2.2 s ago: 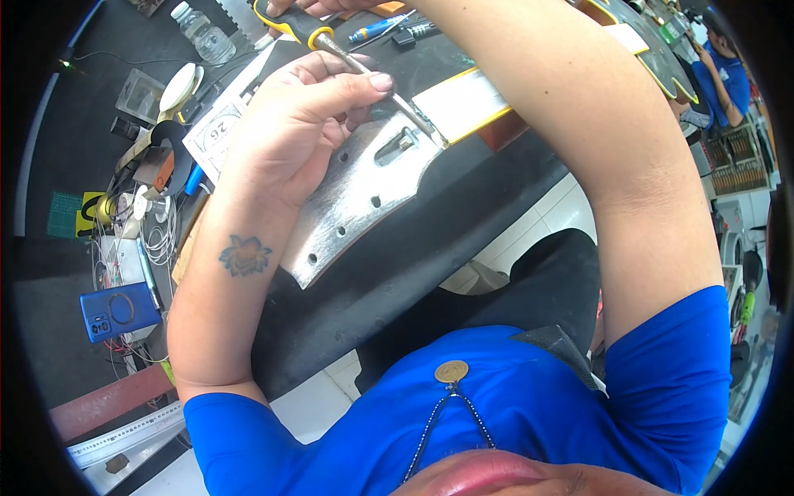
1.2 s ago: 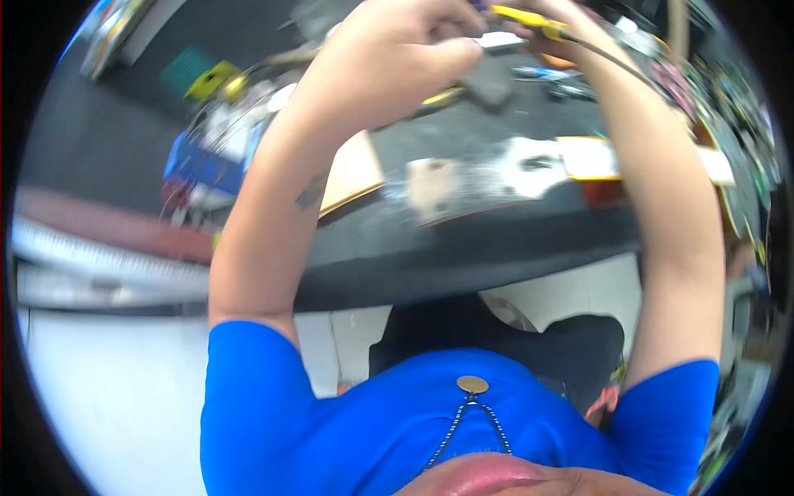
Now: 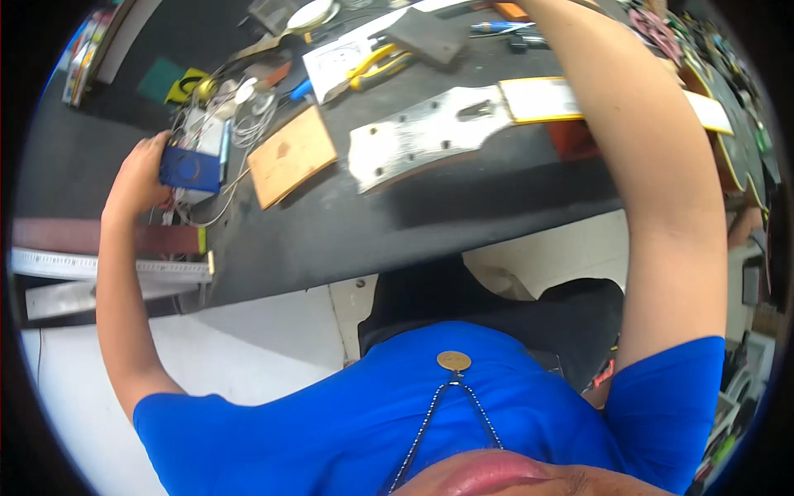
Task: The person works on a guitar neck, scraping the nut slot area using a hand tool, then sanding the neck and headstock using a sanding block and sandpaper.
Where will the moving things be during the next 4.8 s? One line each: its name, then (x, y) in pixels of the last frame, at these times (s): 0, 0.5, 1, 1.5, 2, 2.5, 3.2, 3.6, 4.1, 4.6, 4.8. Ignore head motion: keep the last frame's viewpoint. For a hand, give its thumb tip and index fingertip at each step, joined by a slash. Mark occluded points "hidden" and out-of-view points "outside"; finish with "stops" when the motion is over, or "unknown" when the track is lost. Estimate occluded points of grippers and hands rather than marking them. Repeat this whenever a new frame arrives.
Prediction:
yellow and black handled chisel: hidden outside outside (466, 12) (461, 19) (460, 18) (455, 18) stops

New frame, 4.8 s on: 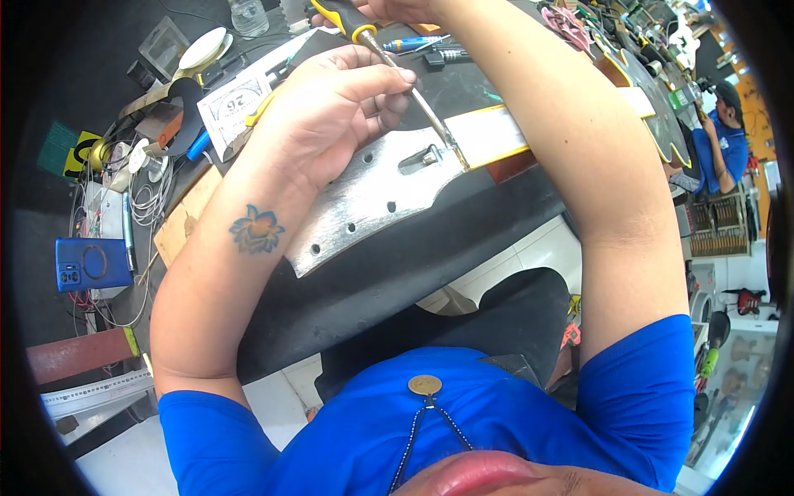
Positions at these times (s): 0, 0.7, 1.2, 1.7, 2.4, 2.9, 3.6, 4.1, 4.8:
left hand: (408, 76)/(397, 68) (405, 84)/(405, 72) (396, 67)/(395, 65) stops

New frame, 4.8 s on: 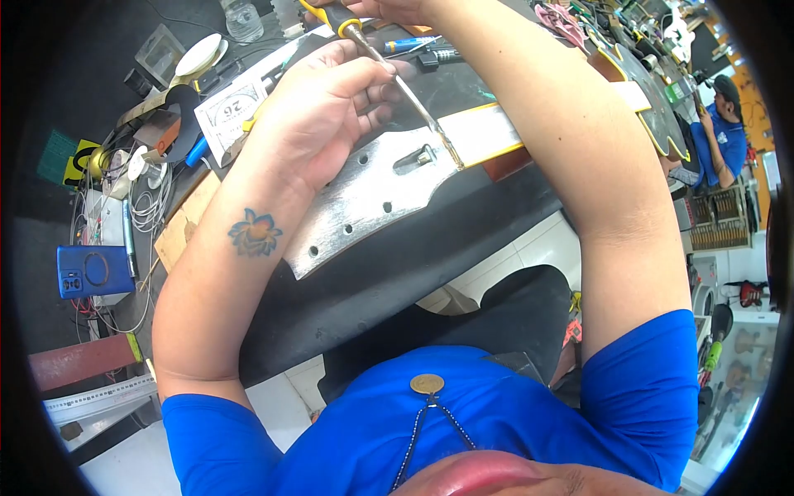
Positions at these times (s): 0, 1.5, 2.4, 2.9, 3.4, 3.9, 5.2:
yellow and black handled chisel: (363, 42) (352, 53) (351, 47) (355, 48) (364, 47) (380, 46) hidden
guitar with taped neck: (494, 130) (494, 130) (567, 100) (564, 101) (562, 106) (570, 106) (577, 106)
left hand: (384, 66)/(393, 50) (373, 44)/(390, 44) (363, 45)/(383, 46) (361, 51)/(382, 51) (369, 53)/(386, 53) (371, 49)/(389, 52) (324, 85)/(326, 47)
right hand: outside outside (642, 157)/(665, 137) (641, 136)/(663, 129) (646, 124)/(658, 117) (644, 98)/(658, 108) (574, 146)/(583, 127)

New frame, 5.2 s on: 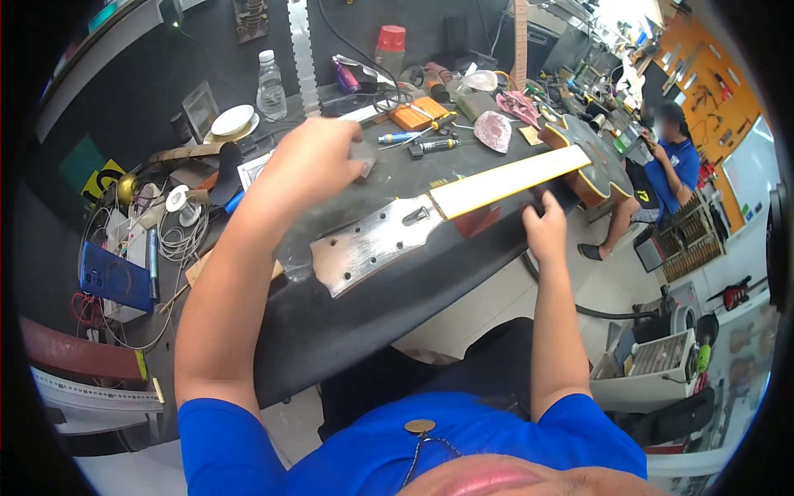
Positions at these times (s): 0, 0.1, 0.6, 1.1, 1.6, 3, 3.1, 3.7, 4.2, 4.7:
left hand: (355, 166)/(355, 140) (380, 164)/(381, 131) (472, 394)/(472, 385) (437, 383)/(440, 367) (436, 387)/(433, 372) (354, 186)/(358, 169) (360, 200)/(366, 183) (344, 198)/(357, 191) (375, 208)/(382, 194) (417, 231)/(399, 201)
right hand: (522, 205)/(528, 190) (523, 197)/(532, 183) (505, 201)/(515, 190) (464, 166)/(467, 153) (469, 176)/(470, 164) (482, 175)/(477, 164) stops

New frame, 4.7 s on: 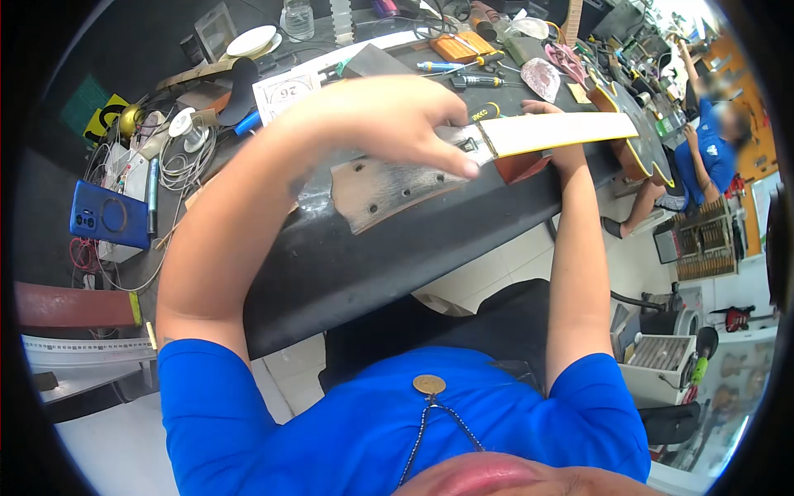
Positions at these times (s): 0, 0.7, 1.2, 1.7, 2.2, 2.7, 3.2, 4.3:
left hand: (463, 165)/(442, 129) (477, 137)/(464, 135) (450, 119)/(444, 119) (435, 111)/(424, 106) (439, 109)/(423, 107) (425, 122)/(415, 119) (448, 123)/(431, 118) (390, 179)/(414, 132)

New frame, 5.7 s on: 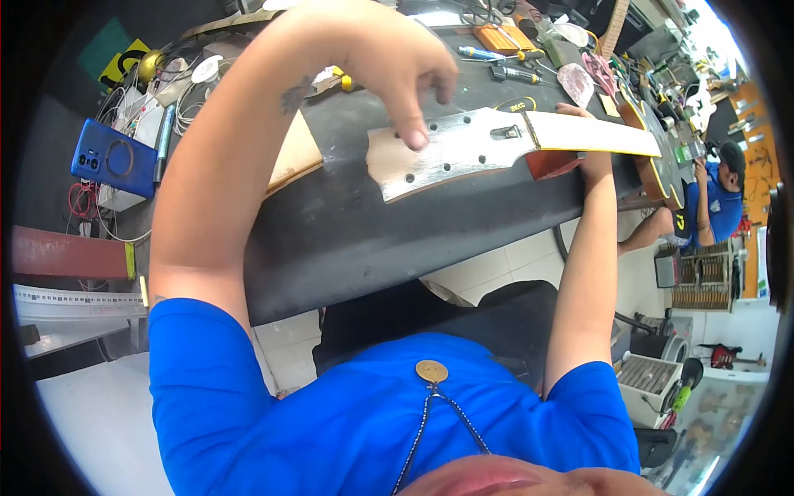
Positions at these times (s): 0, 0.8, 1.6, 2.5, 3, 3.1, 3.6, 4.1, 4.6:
guitar with taped neck: (602, 136) (602, 136) (602, 136) (602, 136) (602, 136) (602, 136) (633, 147) stops
wooden sanding block with sandpaper: (293, 154) (293, 154) (271, 164) (226, 194) (256, 210) (373, 177) (510, 166) (513, 145) (548, 168)
left hand: (400, 152)/(429, 97) (392, 178)/(418, 110) (290, 155)/(281, 95) (124, 167)/(233, 79) (232, 178)/(261, 108) (348, 213)/(339, 130) (464, 209)/(470, 140) (473, 188)/(471, 126) (504, 195)/(514, 143)
right hand: (567, 120)/(558, 110) (568, 121)/(559, 111) (566, 120)/(558, 108) (557, 121)/(560, 111) (596, 158)/(598, 159) (626, 156)/(624, 157) (587, 119)/(586, 124) stops

